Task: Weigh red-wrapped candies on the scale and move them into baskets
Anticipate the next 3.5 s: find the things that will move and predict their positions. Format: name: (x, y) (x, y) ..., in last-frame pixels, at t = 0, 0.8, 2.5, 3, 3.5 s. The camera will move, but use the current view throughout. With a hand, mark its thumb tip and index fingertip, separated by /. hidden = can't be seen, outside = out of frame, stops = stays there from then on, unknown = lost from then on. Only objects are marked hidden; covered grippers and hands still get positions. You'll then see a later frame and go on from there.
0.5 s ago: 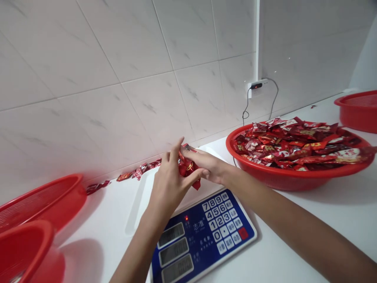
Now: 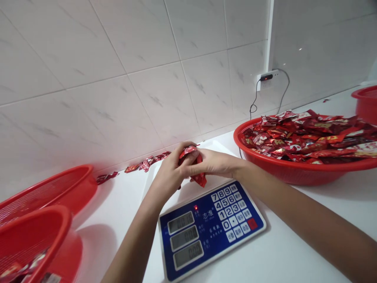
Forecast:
handful of red-wrapped candies: (193, 164) (106, 141) hidden hidden (163, 164)
red and gold wrapped candies: hidden (200, 174) (200, 164) stops
left hand: (196, 153)/(198, 149) (63, 118)/(109, 131) unknown
right hand: (177, 174)/(182, 170) (197, 181)/(192, 182) unknown

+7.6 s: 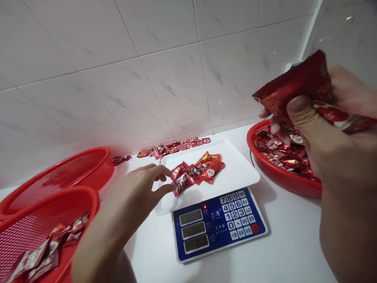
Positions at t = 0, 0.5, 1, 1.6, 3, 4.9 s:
large red candy packet: (302, 90) (223, 149) (201, 159) (221, 154) (213, 155) hidden
red and black wrapped candy: (183, 184) (175, 178) (158, 154) (161, 173) (148, 158) hidden
left hand: (173, 185)/(170, 181) (173, 184)/(170, 187) (174, 155)/(170, 154) (180, 175)/(168, 184) (167, 155)/(160, 157) unknown
right hand: (277, 104)/(272, 103) (215, 152)/(216, 153) (202, 160)/(201, 154) (211, 156)/(207, 156) (209, 155)/(203, 155) (307, 143)/(302, 149)

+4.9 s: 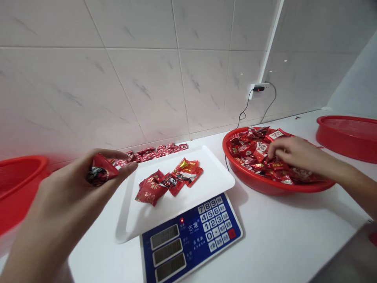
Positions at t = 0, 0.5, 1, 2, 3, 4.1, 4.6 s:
red and black wrapped candy: hidden hidden hidden (99, 174) (101, 175) (107, 174) (112, 175)
small dark red wrapped candy: (172, 182) (172, 182) (172, 182) (172, 182) (172, 182) (173, 153) (170, 161)
right hand: (271, 149)/(267, 155) (269, 171)/(267, 175) (271, 163)/(269, 166) (223, 122)/(217, 111) (188, 167)/(188, 161) (176, 161)/(177, 150) (177, 167)/(175, 161)

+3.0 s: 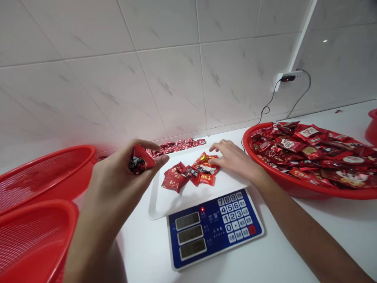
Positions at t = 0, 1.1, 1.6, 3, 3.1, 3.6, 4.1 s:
red and black wrapped candy: (140, 160) (144, 160) (147, 162) (126, 166) (125, 165) (132, 166) (255, 197)
small dark red wrapped candy: (191, 173) (197, 145) (193, 153) hidden hidden hidden hidden
left hand: (165, 158)/(158, 154) (167, 160)/(160, 156) (173, 161)/(161, 153) (161, 162)/(151, 150) (160, 162)/(149, 151) (166, 163)/(153, 152) (235, 201)/(245, 168)
right hand: (208, 160)/(208, 155) (199, 153)/(200, 143) (199, 159)/(197, 154) (213, 156)/(205, 151) (237, 150)/(230, 147) (307, 176)/(303, 176) (253, 202)/(237, 190)

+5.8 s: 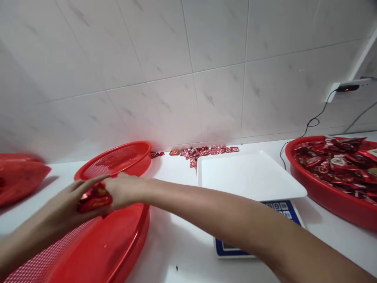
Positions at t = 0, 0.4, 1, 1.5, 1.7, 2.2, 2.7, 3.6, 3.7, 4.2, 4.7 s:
small bunch of red-wrapped candies: hidden hidden hidden (366, 113) (258, 151) (256, 143) (250, 168) stops

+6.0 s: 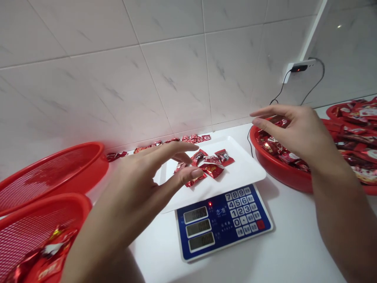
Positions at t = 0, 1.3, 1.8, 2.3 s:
small bunch of red-wrapped candies: (206, 166) (214, 166) (214, 168) (214, 158)
left hand: (202, 165)/(200, 155) (220, 165)/(221, 151) (220, 172)/(219, 163) (210, 159)/(213, 155)
right hand: (253, 120)/(249, 117) (218, 163)/(209, 161) (221, 162)/(221, 165) (223, 160)/(218, 159)

